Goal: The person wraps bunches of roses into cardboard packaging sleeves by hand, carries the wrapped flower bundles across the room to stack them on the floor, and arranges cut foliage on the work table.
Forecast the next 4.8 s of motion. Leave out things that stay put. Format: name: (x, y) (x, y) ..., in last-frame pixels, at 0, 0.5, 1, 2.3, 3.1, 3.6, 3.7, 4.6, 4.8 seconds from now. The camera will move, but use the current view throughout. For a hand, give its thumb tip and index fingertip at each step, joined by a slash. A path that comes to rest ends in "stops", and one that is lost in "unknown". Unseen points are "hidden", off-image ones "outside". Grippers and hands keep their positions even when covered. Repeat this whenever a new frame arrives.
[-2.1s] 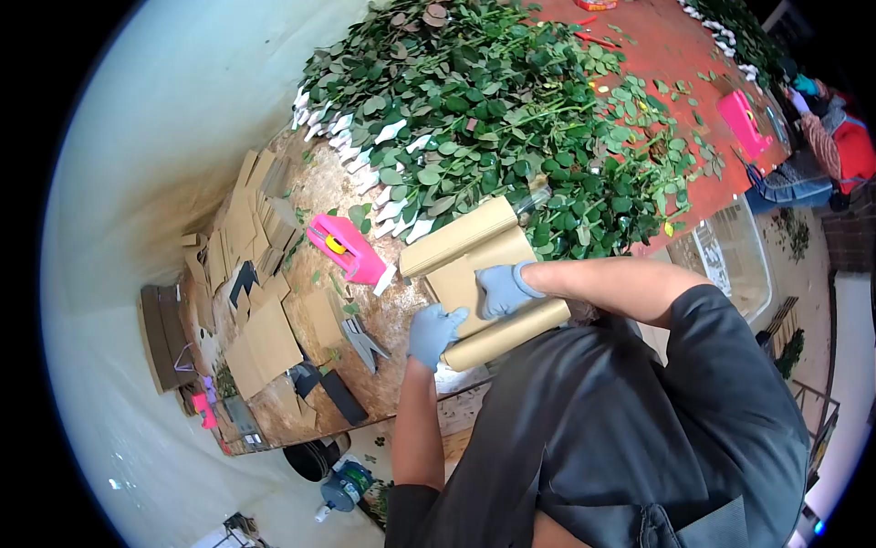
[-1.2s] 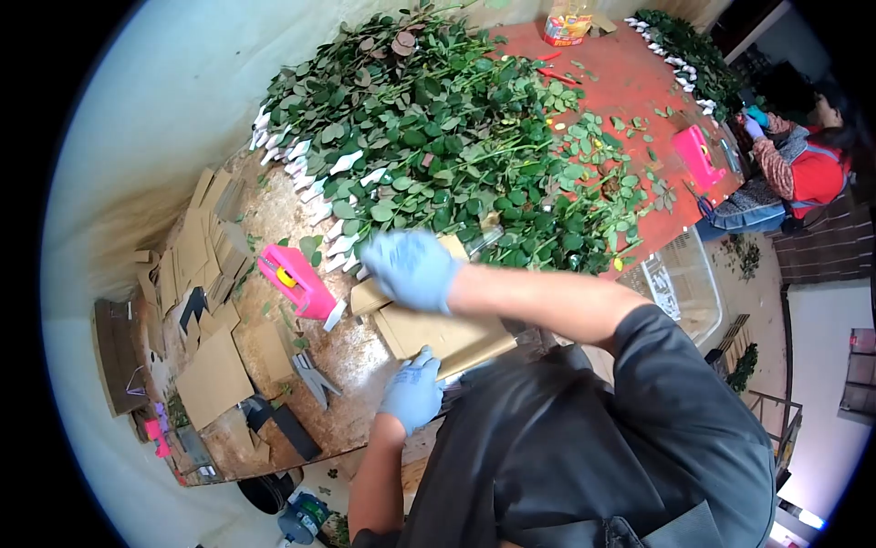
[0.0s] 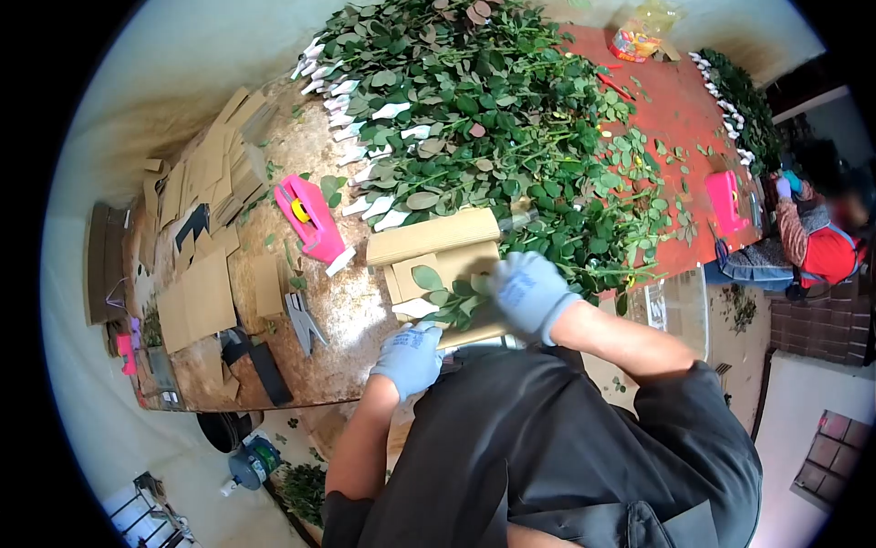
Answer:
long-stemmed rose: (476, 301) (482, 315) (477, 314) (500, 303) (495, 305) (492, 302) (495, 306) hidden hidden
pair of long-stemmed roses: hidden hidden hidden (465, 189) (459, 164) (454, 159) (461, 222) (499, 273) (500, 279)
left hand: (440, 352)/(438, 334) (405, 332)/(406, 322) (402, 335)/(393, 333) (436, 349)/(432, 329) (430, 355)/(433, 334) stops
right hand: (502, 293)/(499, 287) (436, 316)/(429, 310) (433, 316)/(428, 310) (456, 184)/(453, 177) (465, 170)/(450, 156) (490, 168)/(479, 170) (498, 226)/(483, 224) (434, 304)/(436, 298) (440, 316)/(430, 304)

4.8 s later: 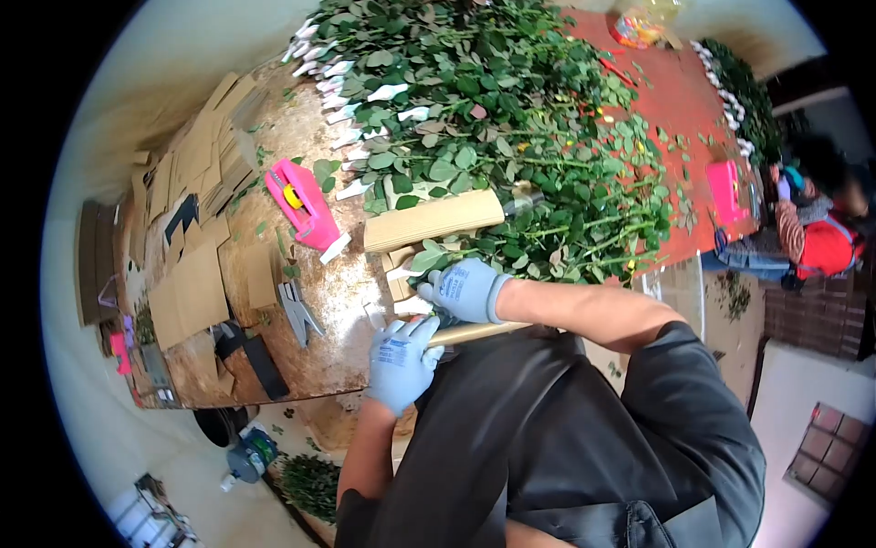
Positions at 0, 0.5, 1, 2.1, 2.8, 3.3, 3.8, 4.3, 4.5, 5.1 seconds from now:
long-stemmed rose: hidden hidden hidden hidden hidden hidden hidden (488, 160) (491, 99) (514, 241)
left hand: (430, 345)/(430, 320) (404, 317)/(393, 314) (409, 352)/(398, 317) (440, 353)/(434, 314) (399, 291)/(395, 290) (365, 321)/(349, 305) (438, 353)/(428, 300) (433, 346)/(429, 299) stops
right hand: (442, 304)/(431, 292) (440, 301)/(436, 291) (434, 304)/(433, 295) (446, 297)/(416, 272) (452, 299)/(431, 273) (446, 298)/(431, 276) (430, 279)/(407, 252) (470, 160)/(468, 160) (493, 120)/(481, 111) (550, 246)/(546, 233)

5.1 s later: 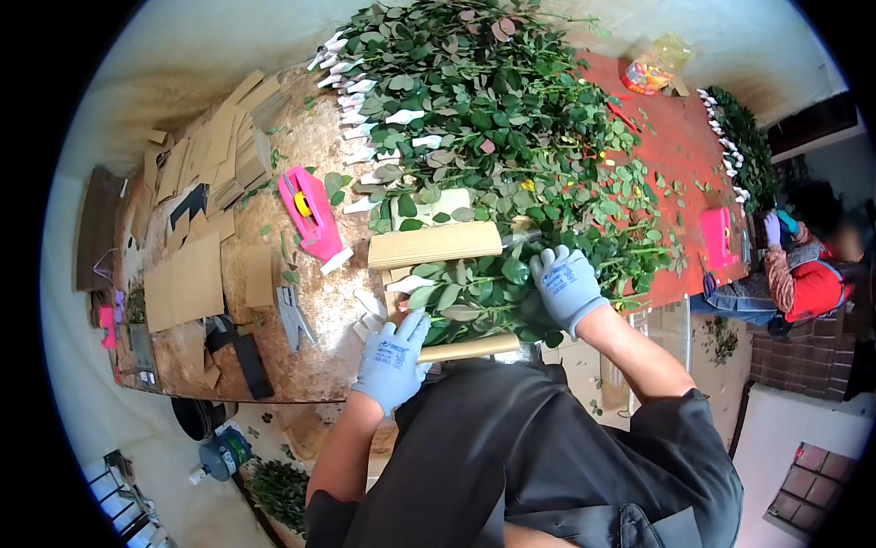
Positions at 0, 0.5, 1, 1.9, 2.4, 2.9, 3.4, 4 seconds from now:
long-stemmed rose: (509, 273) (506, 279) (503, 278) (519, 280) (508, 276) (494, 283) (494, 282) hidden
long-stemmed rose: hidden hidden hidden hidden hidden (480, 172) (492, 101) (501, 271)
left hand: (423, 364)/(424, 321) (427, 362)/(428, 312) (388, 298)/(385, 296) (423, 321)/(429, 290) (413, 335)/(417, 313) (416, 331)/(423, 298) stops
right hand: (543, 280)/(540, 268) (444, 312)/(429, 282) (443, 313)/(427, 278) (429, 292)/(430, 286) (425, 292)/(416, 279) (456, 174)/(456, 172) (482, 122)/(475, 111) (511, 280)/(509, 270)

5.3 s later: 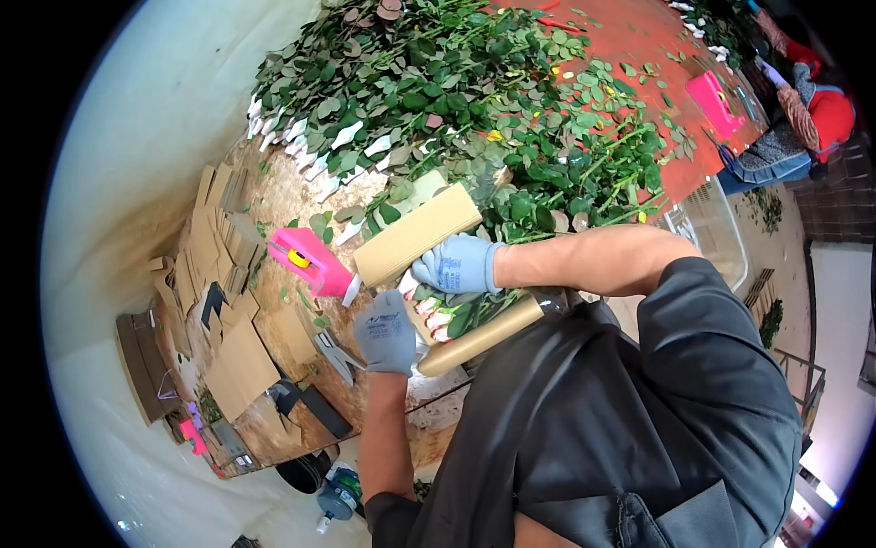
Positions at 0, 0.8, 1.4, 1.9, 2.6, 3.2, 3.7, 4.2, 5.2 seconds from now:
long-stemmed rose: (504, 244) (520, 245) (520, 235) (478, 247) (436, 302) hidden hidden hidden hidden
large cardboard divider sheet: hidden hidden hidden hidden (465, 389) (438, 288) (437, 294) stops
handful of white bud nets: hidden hidden hidden (386, 339) (386, 339) (386, 339) (398, 337) (403, 401) hidden
left hand: (397, 307)/(396, 302) (434, 312)/(424, 278) (434, 310)/(423, 283) (424, 317)/(413, 288) (440, 409)/(402, 389) (446, 322)/(445, 300) (384, 325)/(383, 306) (428, 407)/(417, 392) (278, 338)/(244, 350)
right hand: (437, 274)/(431, 267) (447, 280)/(436, 267) (496, 223)/(500, 218) (506, 215)/(498, 197) (476, 405)/(443, 376) (428, 252)/(417, 242) (432, 296)/(406, 277) (432, 293)/(406, 279) (432, 294)/(410, 284)

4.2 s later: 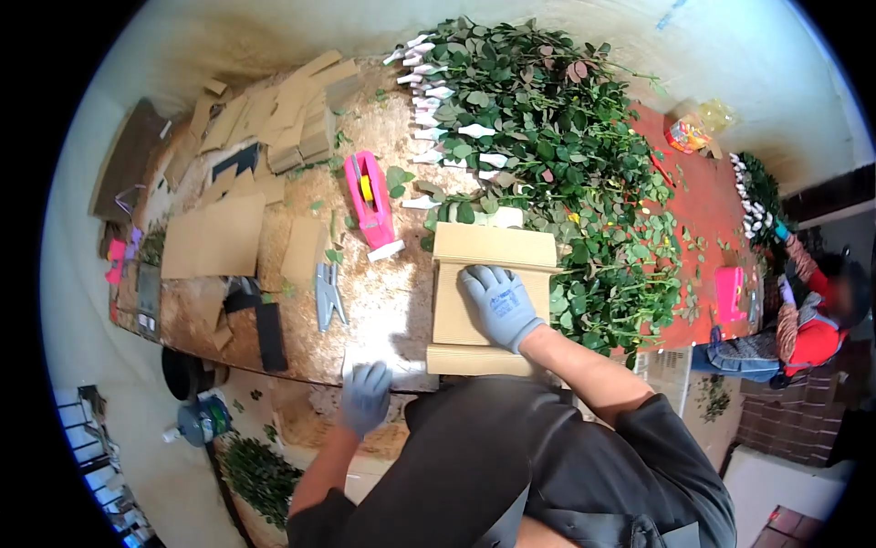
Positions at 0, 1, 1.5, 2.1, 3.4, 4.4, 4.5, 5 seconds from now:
corrugated cardboard wrapping sleeve: (493, 299) (493, 299) (493, 299) (493, 299) (492, 289) stops
small cardboard insert: (302, 249) (302, 249) (445, 301) (470, 305) (484, 287) stops
long-stemmed rose: hidden hidden hidden hidden (519, 163) (547, 315) (540, 325) (535, 339)
left hand: (390, 394)/(388, 374) (295, 238)/(255, 221) (455, 313)/(458, 309) (455, 312)/(451, 297) (472, 362)/(474, 332) (473, 359)/(475, 333) (471, 360)/(473, 337) (450, 337)/(446, 330)
right hand: (480, 298)/(468, 273) (480, 299)/(469, 279) (486, 310)/(476, 281) (488, 286)/(498, 297) (526, 171)/(517, 158) (491, 309)/(491, 288) (485, 317)/(480, 305) (488, 335)/(476, 324)

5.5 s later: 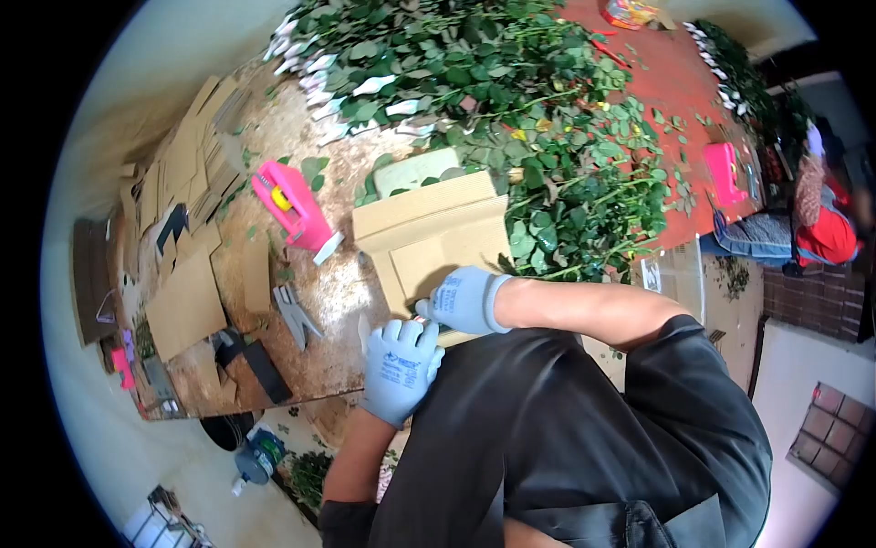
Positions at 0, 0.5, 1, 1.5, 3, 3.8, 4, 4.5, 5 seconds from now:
long-stemmed rose: hidden (482, 117) (503, 108) (509, 269) (506, 280) (510, 282) (511, 281) (503, 281) hidden
long-stemmed rose: hidden hidden hidden hidden hidden (474, 79) (477, 88) (493, 163) (502, 259)
left hand: (439, 353)/(433, 328) (433, 340)/(435, 323) (435, 340)/(434, 324) (434, 340)/(434, 325) (389, 345)/(383, 325) (428, 339)/(433, 316) stops
right hand: (439, 317)/(434, 310) (476, 118)/(474, 115) (501, 104)/(501, 93) (530, 307)/(513, 271) (442, 302)/(432, 294) (453, 73)/(451, 64) (465, 85)/(464, 78) (510, 157)/(505, 144) (514, 264)/(507, 245)

